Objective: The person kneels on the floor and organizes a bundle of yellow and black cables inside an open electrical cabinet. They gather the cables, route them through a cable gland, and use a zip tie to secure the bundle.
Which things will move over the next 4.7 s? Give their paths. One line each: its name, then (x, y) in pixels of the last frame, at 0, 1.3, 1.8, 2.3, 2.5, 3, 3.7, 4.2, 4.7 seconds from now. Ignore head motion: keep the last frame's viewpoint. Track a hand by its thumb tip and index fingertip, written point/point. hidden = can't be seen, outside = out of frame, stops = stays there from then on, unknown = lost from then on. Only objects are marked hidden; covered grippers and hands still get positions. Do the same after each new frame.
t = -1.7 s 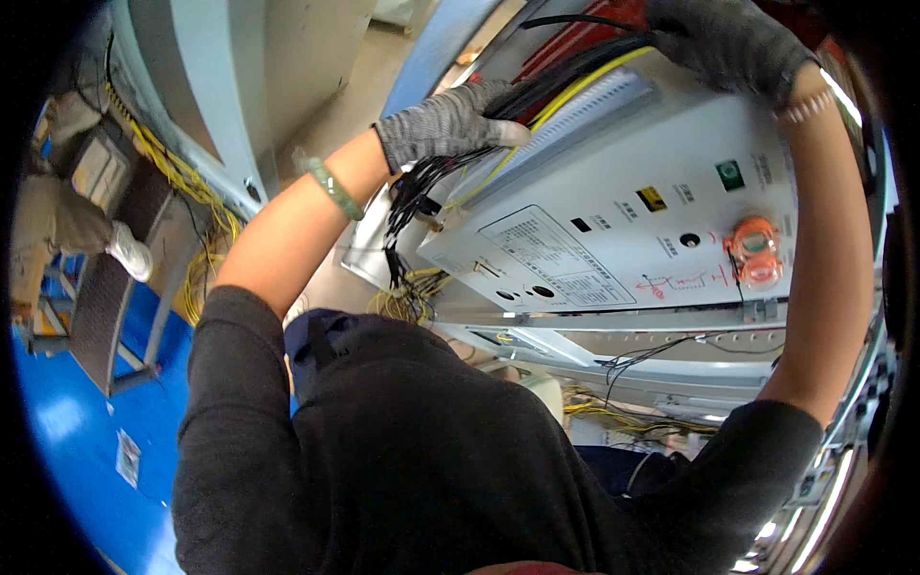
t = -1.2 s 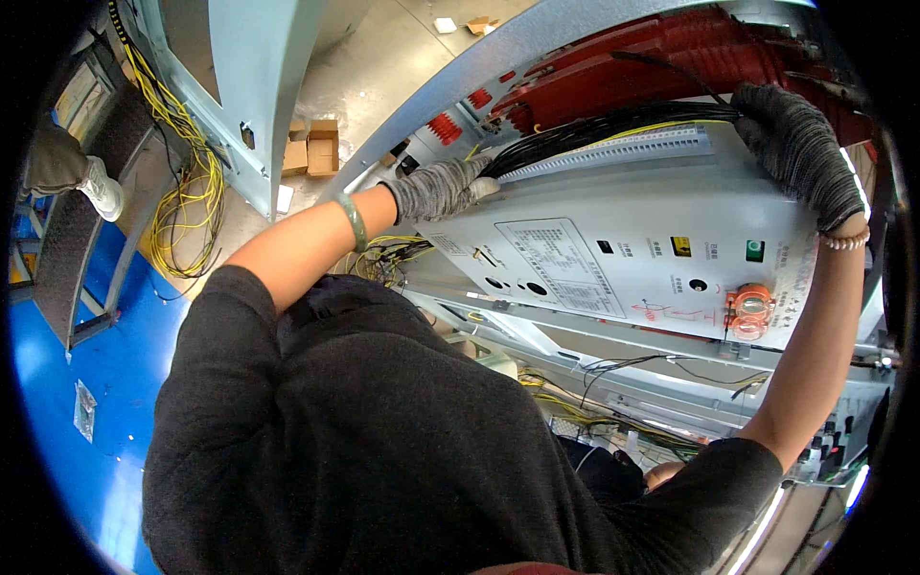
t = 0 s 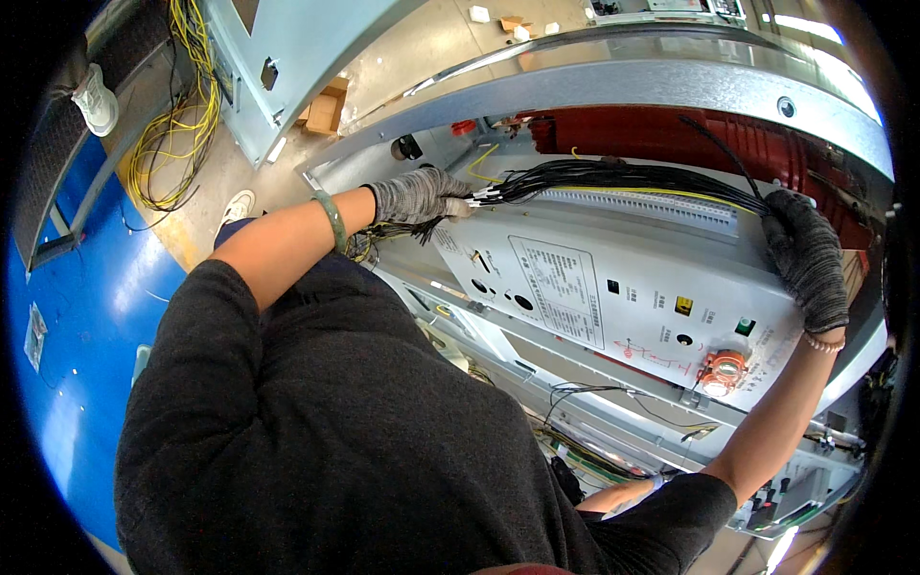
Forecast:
black and yellow cable bundle: (589, 174) (647, 176) (601, 181) (611, 184) (616, 187) (610, 209) (735, 251) (639, 278) (636, 221)
left hand: (468, 213)/(467, 207) (554, 208)/(567, 150) (723, 199)/(719, 170) (724, 208)/(719, 168) (729, 207)/(723, 172) (739, 204)/(730, 180) (720, 267)/(737, 212) (733, 245)/(750, 201) (727, 216)/(733, 161)
right hand: (776, 220)/(776, 202) (768, 219)/(770, 203) (764, 211)/(765, 200) (761, 218)/(763, 206) (769, 223)/(770, 212) (778, 248)/(785, 237) (790, 250)/(792, 235) (791, 231)/(791, 219) (782, 243)/(787, 228)

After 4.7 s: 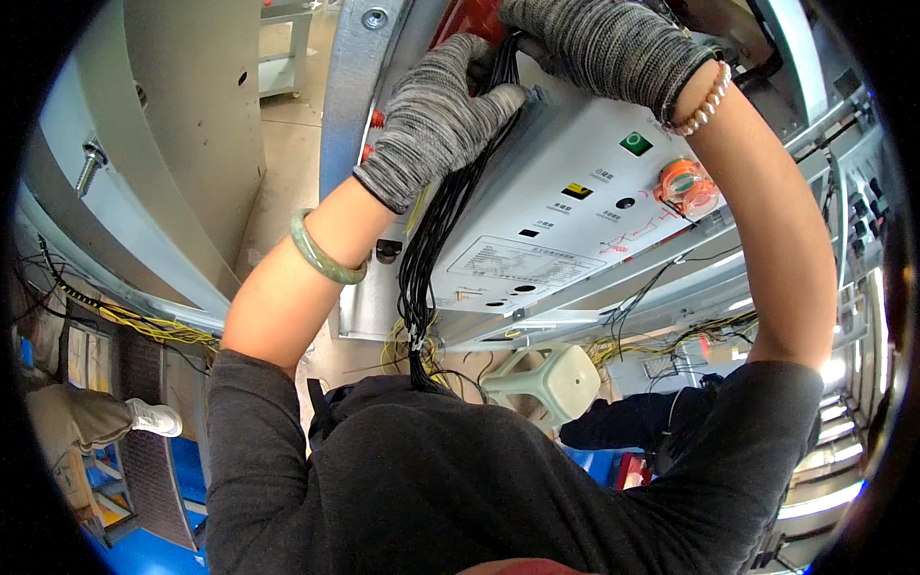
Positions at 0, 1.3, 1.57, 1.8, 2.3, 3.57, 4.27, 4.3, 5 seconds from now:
black and yellow cable bundle: (448, 204) (487, 150) (515, 161) (513, 167) (493, 166) (471, 247) (566, 327) (553, 322) (586, 316)
left hand: (515, 97)/(477, 54) (509, 67)/(489, 75) (525, 67)/(519, 87) (517, 79)/(516, 86) (507, 48)/(506, 31) (545, 60)/(523, 42) (528, 50)/(524, 38) (529, 49)/(523, 36) (504, 54)/(515, 26)
right hand: (559, 55)/(554, 35) outside outside outside (556, 56)/(557, 42) (486, 112)/(511, 95) (511, 127)/(513, 97) (514, 128)/(518, 99) (527, 129)/(523, 120)

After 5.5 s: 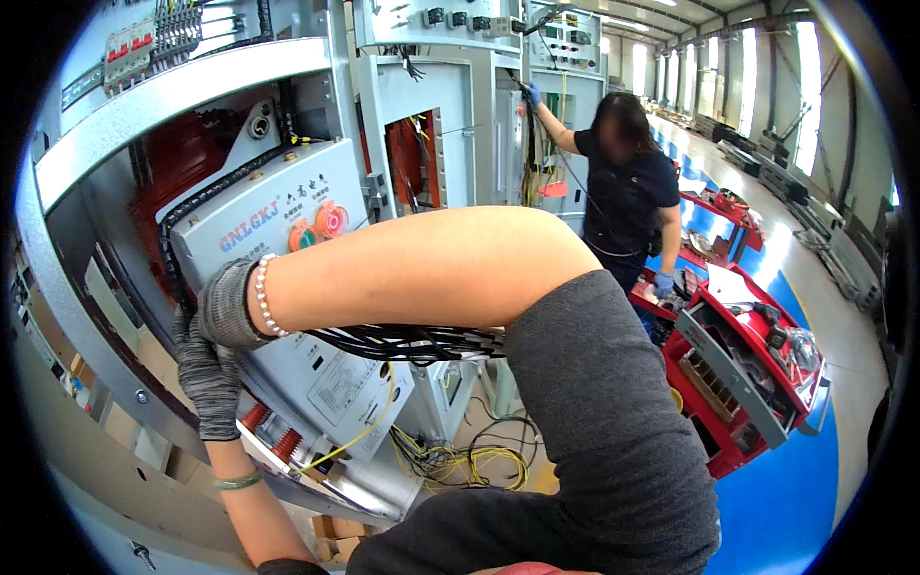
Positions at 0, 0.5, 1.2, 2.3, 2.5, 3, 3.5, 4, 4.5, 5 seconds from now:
black and yellow cable bundle: (381, 342) (391, 342) (376, 299) (396, 302) (376, 303) (359, 292) (342, 304) (338, 326) (269, 336) (315, 374)
left hand: (228, 338)/(201, 309) (222, 324)/(209, 307) (219, 310)/(197, 292) (221, 316)/(198, 296) (214, 318)/(201, 304) (187, 315)/(177, 299) (191, 313)/(173, 300) (179, 323)/(173, 308) (198, 308)/(190, 300) (206, 313)/(198, 295)
right hand: (238, 336)/(236, 330) (247, 328)/(232, 318) (242, 308)/(229, 305) (255, 306)/(234, 302) (253, 305)/(234, 302) (245, 303)/(231, 300) (245, 309)/(210, 299) (257, 313)/(213, 302) (281, 345)/(237, 294) (546, 411)/(545, 402)

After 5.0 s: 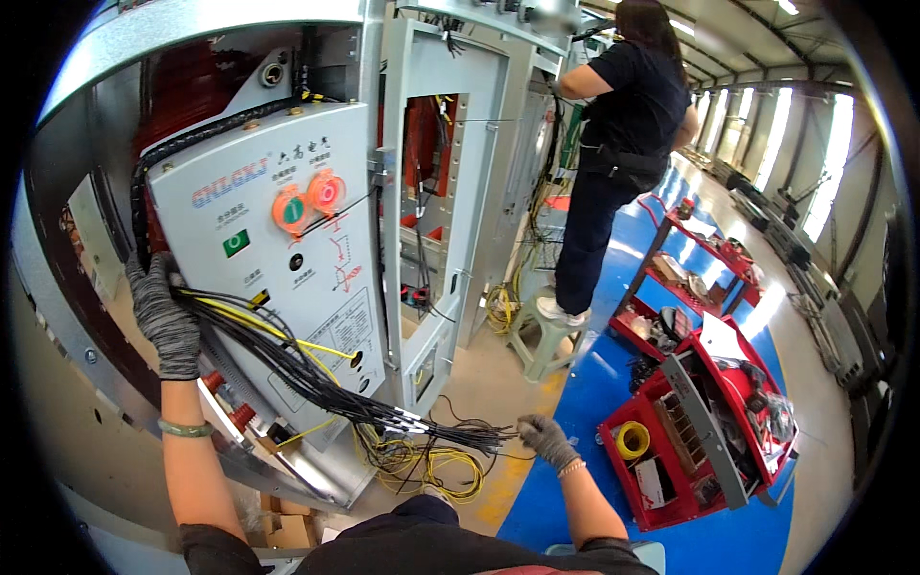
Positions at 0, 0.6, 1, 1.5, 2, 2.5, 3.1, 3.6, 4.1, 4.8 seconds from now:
black and yellow cable bundle: (280, 356) (336, 388) (209, 287) (336, 344) (328, 348) (331, 352) (312, 395) (250, 410) (245, 382) (255, 372)
left hand: (174, 270)/(169, 249) (184, 257)/(179, 240) (173, 295)/(140, 260) (196, 284)/(182, 251) (195, 284)/(181, 253) (198, 281)/(185, 253) (188, 281)/(181, 260) (189, 274)/(192, 257) (208, 259)/(207, 236) (199, 288)/(194, 259)
right hand: (518, 430)/(518, 420) (222, 321)/(201, 266) (224, 295)/(194, 270) (221, 302)/(191, 279) (217, 306)/(196, 280) (218, 305)/(191, 282) (200, 317)/(183, 287) (217, 341)/(231, 281) (216, 347)/(230, 283) (215, 314)/(226, 310)

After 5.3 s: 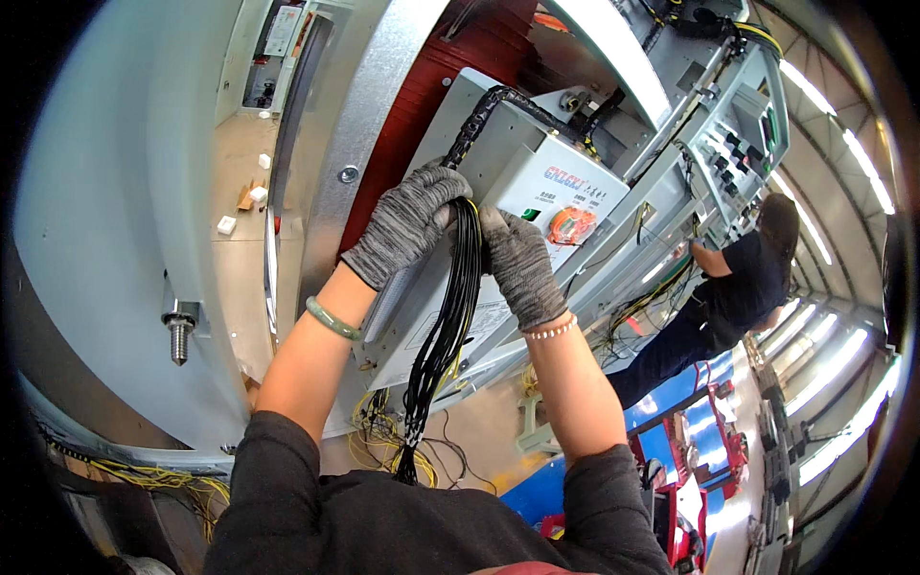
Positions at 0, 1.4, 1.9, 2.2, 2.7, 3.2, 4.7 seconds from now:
black and yellow cable bundle: (460, 287) (431, 296) (429, 291) (434, 295) (423, 287) (428, 280) (410, 297)
left hand: (450, 210)/(465, 192) (446, 190)/(464, 181) (448, 190)/(467, 179) (445, 188)/(468, 176) (450, 194)/(469, 173) (442, 195)/(466, 178) (446, 172)/(462, 174)
right hand: (483, 211)/(463, 230) (467, 205)/(458, 212) (464, 202)/(460, 203) (470, 200)/(464, 207) (451, 203)/(453, 204) (448, 207)/(454, 203) (444, 188)/(452, 189)

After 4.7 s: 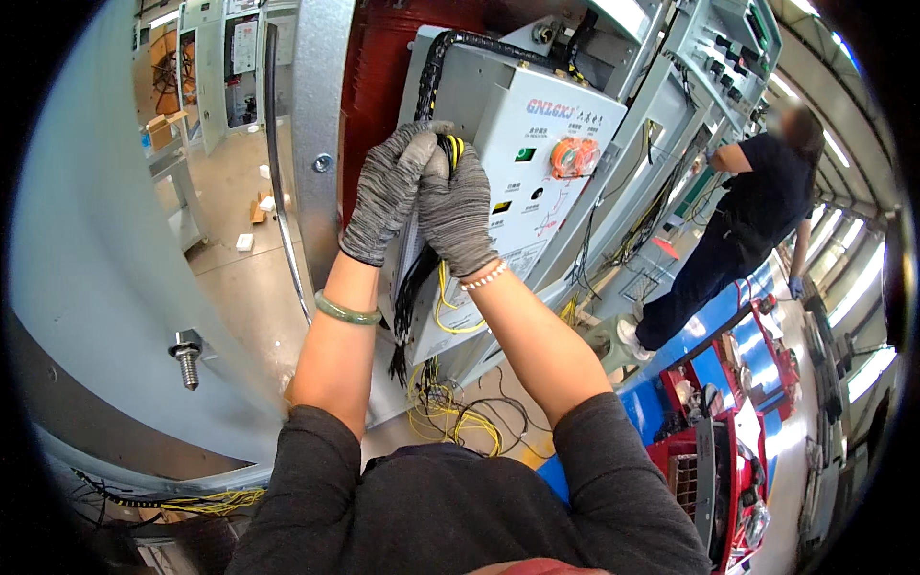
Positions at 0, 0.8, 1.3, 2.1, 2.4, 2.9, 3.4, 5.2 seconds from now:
black and yellow cable bundle: (423, 266) (447, 274) (445, 267) (465, 268) (463, 271) (445, 261) (438, 257) (426, 269)
left hand: (427, 134)/(446, 131) (448, 156)/(463, 139) (433, 154)/(440, 122) (456, 160)/(457, 135) (436, 155)/(429, 152) (437, 133)/(430, 149) (415, 148)/(421, 146) (455, 153)/(440, 167)
right hand: (430, 150)/(441, 148) (455, 171)/(473, 158) (459, 166)/(473, 155) (461, 155)/(465, 141) (464, 152)/(467, 137) (457, 164)/(456, 145) (449, 136)/(455, 142) (454, 169)/(456, 153)

